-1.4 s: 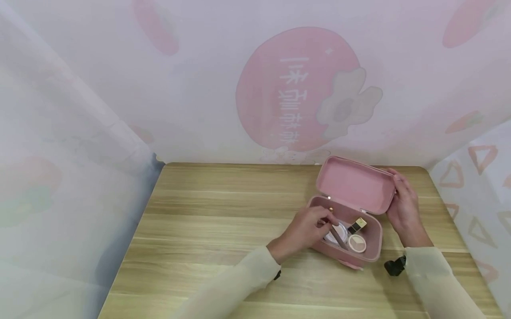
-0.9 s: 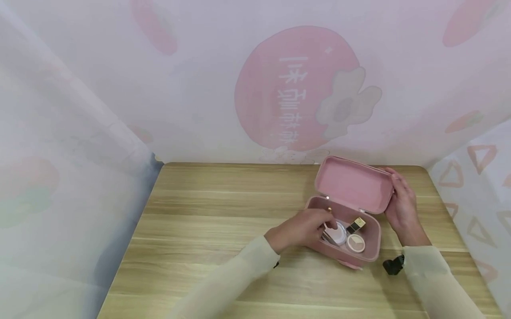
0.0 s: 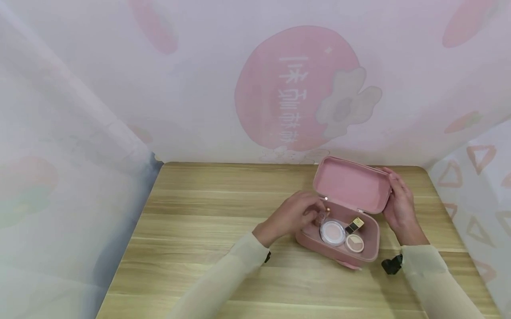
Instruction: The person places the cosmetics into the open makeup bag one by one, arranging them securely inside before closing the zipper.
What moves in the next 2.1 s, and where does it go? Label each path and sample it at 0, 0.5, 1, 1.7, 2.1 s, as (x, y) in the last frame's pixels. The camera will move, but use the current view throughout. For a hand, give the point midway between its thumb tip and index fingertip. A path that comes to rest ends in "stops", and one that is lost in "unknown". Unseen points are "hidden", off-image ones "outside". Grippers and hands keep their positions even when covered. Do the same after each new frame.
left hand: (310, 211) (304, 214) (297, 220) (295, 224) unknown
right hand: (375, 172) (369, 170) (360, 168) (352, 165) unknown

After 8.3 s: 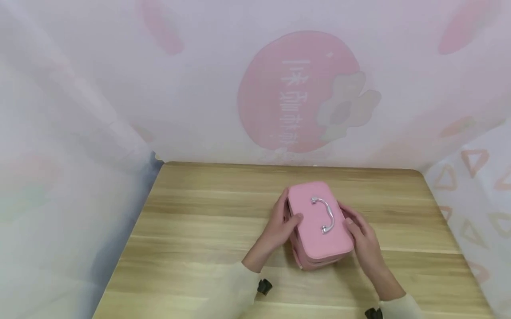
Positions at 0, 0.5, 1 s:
left hand: (285, 199) (288, 217) (297, 232)
right hand: (332, 209) (318, 190) (311, 186)

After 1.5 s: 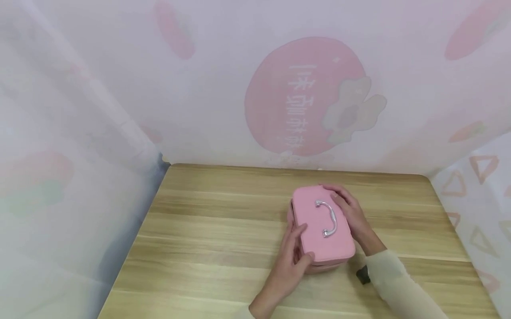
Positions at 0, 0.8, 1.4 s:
pink makeup case with silver handle: (322, 228) (317, 227) (307, 224)
left hand: (301, 236) (291, 224) (275, 210)
right hand: (317, 189) (324, 192) (324, 201)

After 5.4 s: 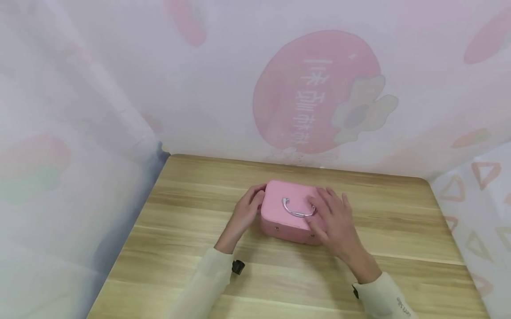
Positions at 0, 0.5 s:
left hand: (257, 186) (253, 204)
right hand: (298, 206) (279, 206)

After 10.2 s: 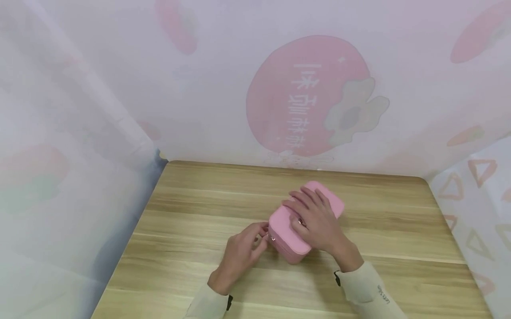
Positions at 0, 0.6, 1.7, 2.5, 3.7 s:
right hand: (279, 209) (279, 210) (281, 216) (283, 209) (287, 200)

